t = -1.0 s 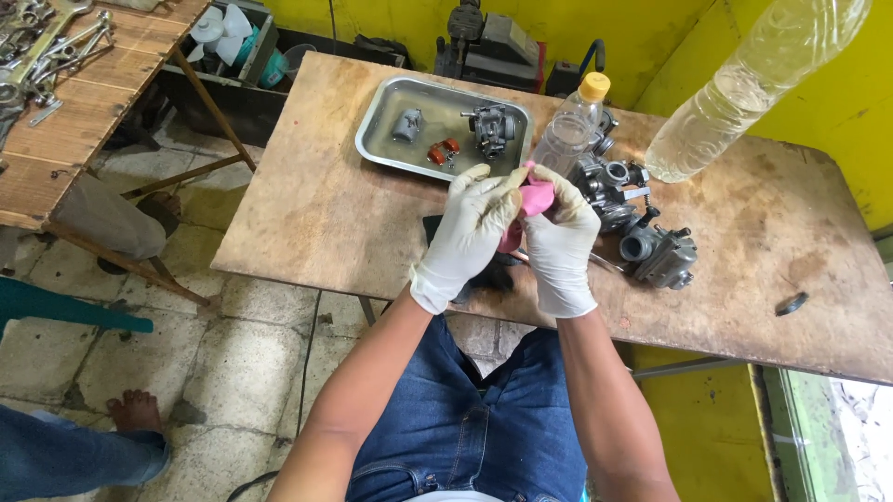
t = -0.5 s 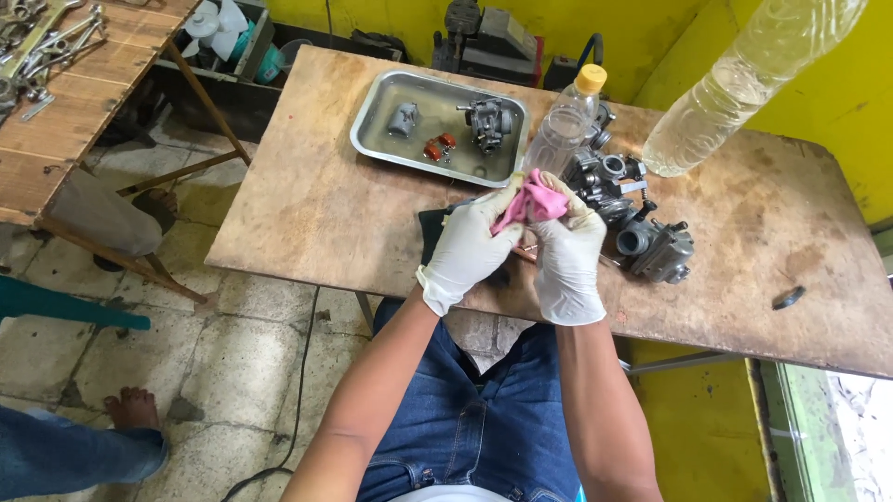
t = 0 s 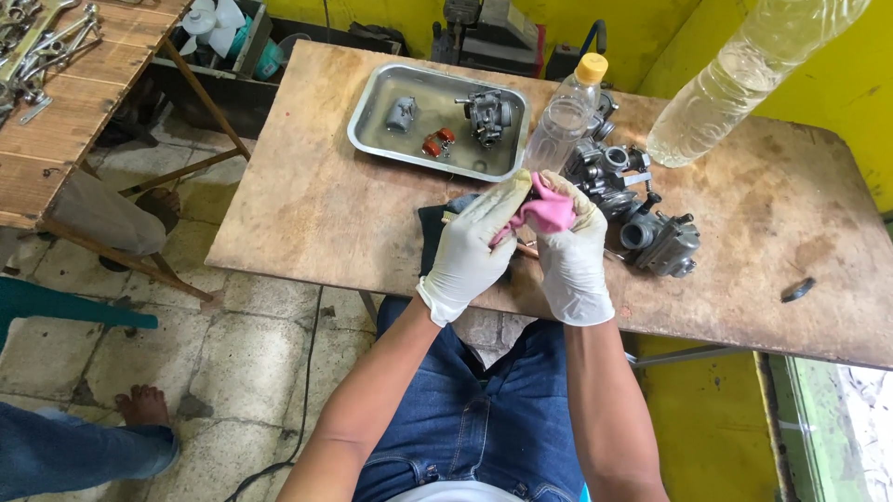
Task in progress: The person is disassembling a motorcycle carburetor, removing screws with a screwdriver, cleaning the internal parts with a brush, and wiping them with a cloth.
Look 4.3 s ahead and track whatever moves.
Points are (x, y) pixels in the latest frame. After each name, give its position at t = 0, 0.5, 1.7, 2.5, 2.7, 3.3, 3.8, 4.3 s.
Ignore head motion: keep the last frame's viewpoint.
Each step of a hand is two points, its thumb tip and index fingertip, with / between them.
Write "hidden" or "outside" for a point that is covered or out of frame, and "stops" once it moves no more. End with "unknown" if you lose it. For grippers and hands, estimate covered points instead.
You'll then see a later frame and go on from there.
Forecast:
pink cloth: (544, 211) (536, 239) (526, 213) (538, 221) (531, 227) (519, 239) (520, 257) (536, 255)
left hand: (516, 227)/(529, 188) (512, 221)/(524, 208) (511, 218)/(509, 201) (531, 251)/(522, 215) (513, 241)/(515, 215) (524, 249)/(513, 211) (539, 266)/(523, 214) (534, 263)/(527, 227)
right hand: (517, 213)/(540, 182) (503, 233)/(526, 210) (497, 224)/(520, 207) (534, 215)/(532, 227) (505, 224)/(512, 221) (520, 245)/(518, 227) (518, 238)/(520, 225) (524, 243)/(538, 236)

